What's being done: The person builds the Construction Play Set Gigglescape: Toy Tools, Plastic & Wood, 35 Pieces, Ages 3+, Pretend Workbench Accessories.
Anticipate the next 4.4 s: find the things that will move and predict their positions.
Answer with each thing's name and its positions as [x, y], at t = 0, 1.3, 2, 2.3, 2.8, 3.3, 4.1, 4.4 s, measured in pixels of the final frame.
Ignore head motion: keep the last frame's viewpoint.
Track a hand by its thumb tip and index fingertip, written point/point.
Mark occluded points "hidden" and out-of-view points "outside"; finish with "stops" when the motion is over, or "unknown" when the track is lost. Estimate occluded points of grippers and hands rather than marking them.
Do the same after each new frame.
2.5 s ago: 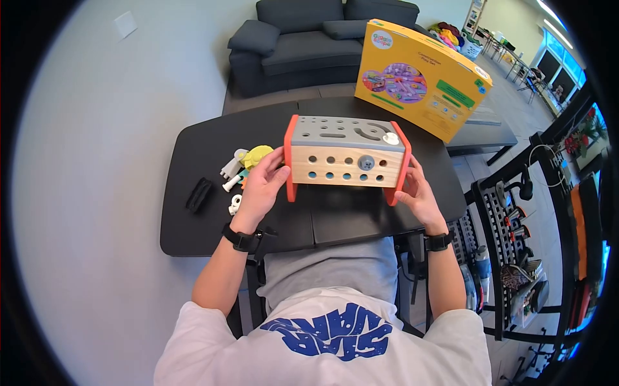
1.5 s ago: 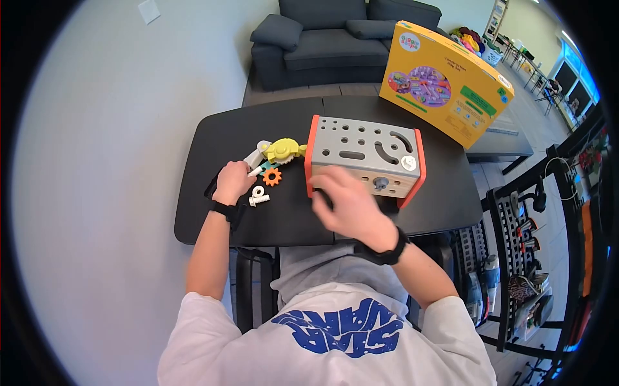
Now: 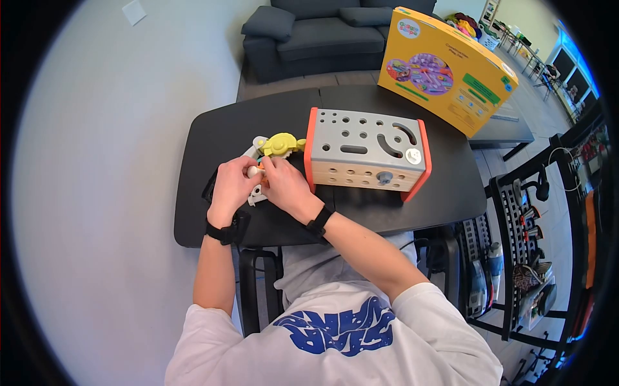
yellow toy circular saw: [278, 145] [278, 145] [278, 145] [278, 145] [278, 145] [272, 140] [299, 114] [304, 119]
orange toy gear: [262, 171] [360, 195] [364, 180] [363, 178] [358, 194] stops
white toy bolt: [253, 172] [362, 185] [365, 186] [367, 187] [365, 204] stops
left hand: [260, 171]/[254, 161] [352, 191]/[352, 165] [360, 178]/[367, 152] [334, 150]/[337, 142] [259, 150]/[262, 132] [248, 140]/[254, 127] [283, 116]/[282, 92] [308, 120]/[302, 90]
right hand: [266, 179]/[266, 165] [348, 196]/[356, 183] [358, 187]/[362, 170] [370, 166]/[373, 153] [356, 166]/[366, 157] [358, 177]/[368, 169] stops

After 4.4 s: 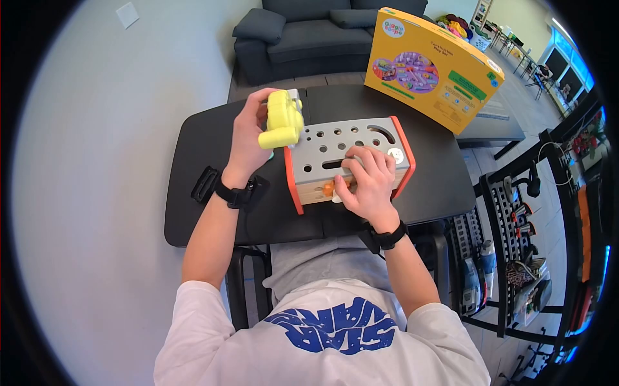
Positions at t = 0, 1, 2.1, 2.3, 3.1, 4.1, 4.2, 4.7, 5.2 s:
wooden toy workbench with red ends: [348, 160] hidden [356, 159] [357, 165] stops
yellow toy circular saw: [284, 117] [297, 127] [333, 139] stops
white toy bolt: [244, 198] [244, 198] [244, 198] [244, 198] [256, 194] [294, 170] [294, 170] [301, 165] [294, 157]
left hand: [290, 119]/[283, 89] [303, 132]/[286, 96] [251, 146]/[244, 140] [247, 184]/[239, 173] [249, 194]/[249, 189] [294, 172]/[293, 165] [296, 170]/[294, 164] [301, 169]/[297, 160] [295, 166]/[292, 160]

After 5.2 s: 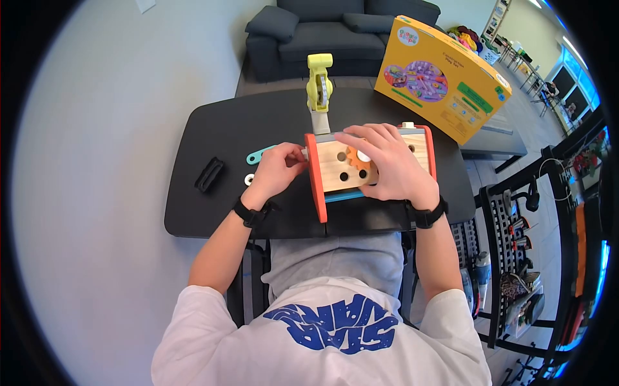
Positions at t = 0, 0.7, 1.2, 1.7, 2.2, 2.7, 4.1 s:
white toy bolt: [306, 153] [309, 174] stops
white toy nut: [250, 179] [250, 179] [270, 167] [296, 153] [322, 169] [329, 184] [322, 177]
left hand: [303, 163]/[301, 157] [299, 173]/[300, 164] [254, 178]/[255, 164] [295, 160]/[296, 142] [324, 177]/[326, 156] [281, 143]/[281, 143] [301, 169]/[304, 174]
right hand: [368, 178]/[339, 136] [347, 168]/[324, 124] [344, 167]/[340, 126] [334, 165]/[330, 147] [327, 164]/[323, 158] [332, 186]/[331, 180] [329, 180]/[327, 177]

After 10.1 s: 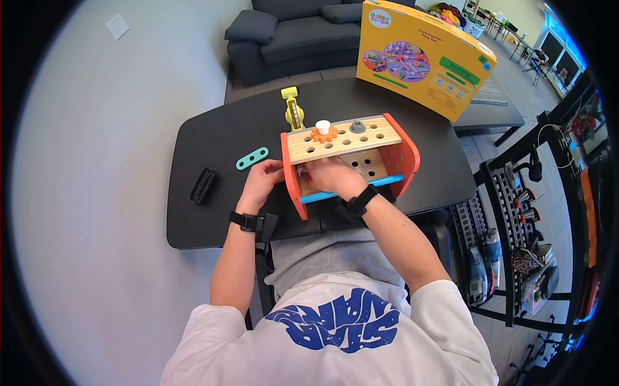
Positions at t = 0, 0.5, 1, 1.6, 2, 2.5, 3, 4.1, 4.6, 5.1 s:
wooden toy workbench with red ends: [348, 160] [348, 160] [348, 160] [348, 160] [342, 159] [342, 158] [340, 153] [341, 143] stops
white toy bolt: [298, 170] [298, 170] [297, 172] [297, 170] [295, 164] [281, 133] stops
teal three-hole strip: [252, 158] [252, 158] [252, 158] [252, 158] [252, 158] [252, 158] [252, 158] [257, 154] [260, 143] [275, 135]
left hand: [284, 165]/[287, 162] [286, 167]/[288, 164] [288, 167]/[292, 167] [288, 170]/[289, 165] [282, 163]/[283, 158] [273, 139]/[282, 146] [273, 133]/[279, 138] [256, 156]/[248, 140] [255, 158]/[246, 147] [264, 149]/[262, 134]
right hand: [306, 170]/[303, 161] [304, 168]/[301, 159] [305, 168]/[303, 158] [305, 167]/[304, 159] [311, 179]/[310, 173] [401, 124]/[386, 134] [398, 128]/[388, 129] [393, 162]/[393, 142] [396, 156]/[399, 137] [395, 147]/[397, 137]

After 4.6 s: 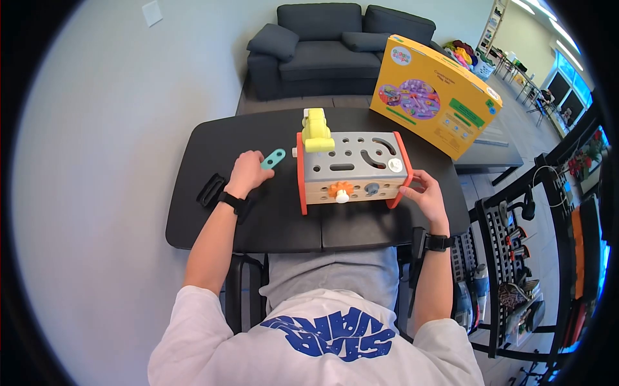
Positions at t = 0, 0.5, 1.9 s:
teal three-hole strip: [273, 159] [291, 153] [320, 163]
left hand: [268, 173]/[260, 160] [281, 165]/[281, 151] [224, 194]/[218, 182]
right hand: [401, 187]/[405, 170] [400, 180]/[403, 170] [409, 173]/[411, 168]

